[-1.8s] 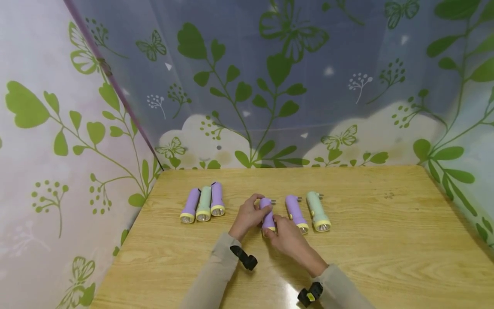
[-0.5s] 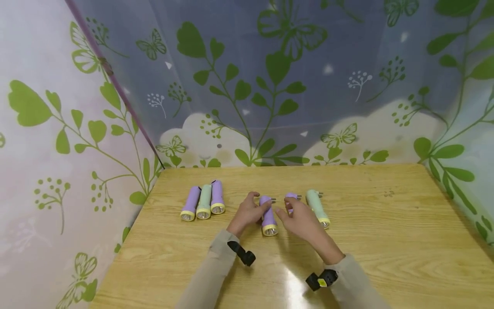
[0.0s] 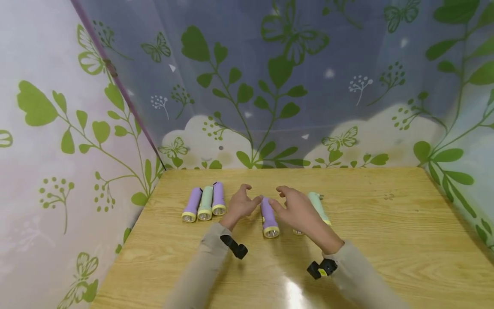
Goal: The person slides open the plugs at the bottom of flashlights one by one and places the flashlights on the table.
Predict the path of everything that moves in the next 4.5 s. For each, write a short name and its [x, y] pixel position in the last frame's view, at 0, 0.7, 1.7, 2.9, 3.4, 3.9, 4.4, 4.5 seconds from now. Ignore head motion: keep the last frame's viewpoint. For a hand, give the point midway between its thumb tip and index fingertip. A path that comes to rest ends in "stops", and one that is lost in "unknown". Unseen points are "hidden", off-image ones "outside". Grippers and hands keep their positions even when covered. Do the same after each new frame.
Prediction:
left hand: [256, 189] [225, 179] [179, 197] [179, 209] [179, 209] [178, 208] [178, 205] [180, 204]
right hand: [272, 192] [249, 189] [222, 194] [220, 200] [223, 199] [230, 192] [230, 197] [231, 197]

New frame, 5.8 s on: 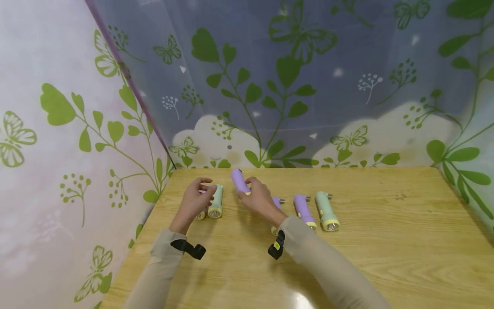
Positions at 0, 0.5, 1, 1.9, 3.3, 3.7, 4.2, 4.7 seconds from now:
purple flashlight with yellow rim: [241, 184] [244, 182] [246, 180] [251, 182] [257, 189] stops
left hand: [217, 182] [228, 177] [236, 170] [241, 164] [250, 169] stops
right hand: [242, 185] [245, 184] [247, 182] [252, 186] [258, 193] stops

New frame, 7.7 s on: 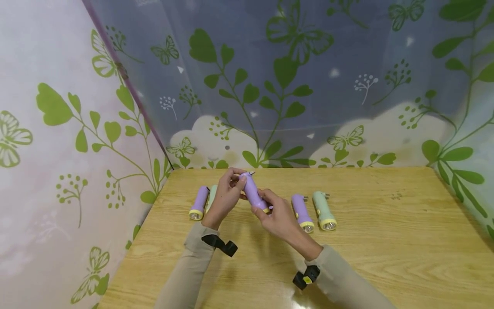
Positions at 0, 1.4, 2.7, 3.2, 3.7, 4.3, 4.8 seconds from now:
purple flashlight with yellow rim: [253, 192] [253, 193] [249, 197] [248, 198] [245, 201] [245, 208] [244, 210]
left hand: [247, 174] [246, 173] [246, 176] [246, 177] [245, 181] [244, 187] [246, 189]
right hand: [253, 198] [252, 197] [249, 201] [248, 202] [244, 204] [244, 212] [245, 212]

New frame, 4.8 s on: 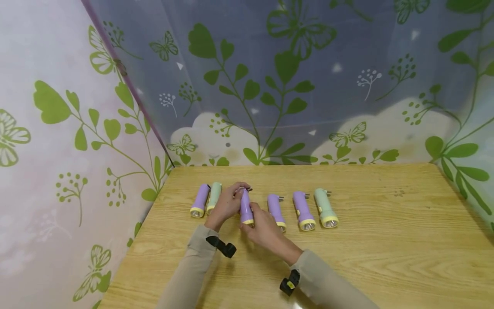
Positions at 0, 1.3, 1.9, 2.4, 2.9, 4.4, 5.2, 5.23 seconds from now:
purple flashlight with yellow rim: [245, 208] [248, 212] [249, 212] [250, 212] [251, 214] stops
left hand: [247, 187] [252, 193] [254, 194] [254, 194] [257, 196] [258, 192] [247, 180] [246, 180]
right hand: [246, 210] [246, 217] [247, 220] [248, 220] [250, 220] [252, 220] [256, 195] [257, 195]

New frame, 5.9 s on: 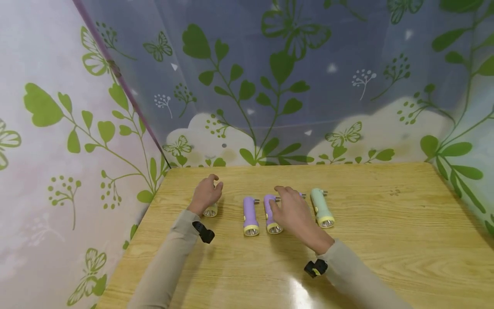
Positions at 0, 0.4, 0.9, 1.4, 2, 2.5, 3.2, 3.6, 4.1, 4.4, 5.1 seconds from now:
mint green flashlight with yellow rim: [211, 209] [211, 209] [211, 202] [214, 199] [218, 199] [217, 199] [216, 197] [215, 196] [213, 195] [211, 194] [206, 193]
right hand: [271, 192] [285, 190] [299, 187] [305, 187] [309, 185] [309, 184] [310, 181] [309, 178] [307, 173] [305, 170] [288, 169]

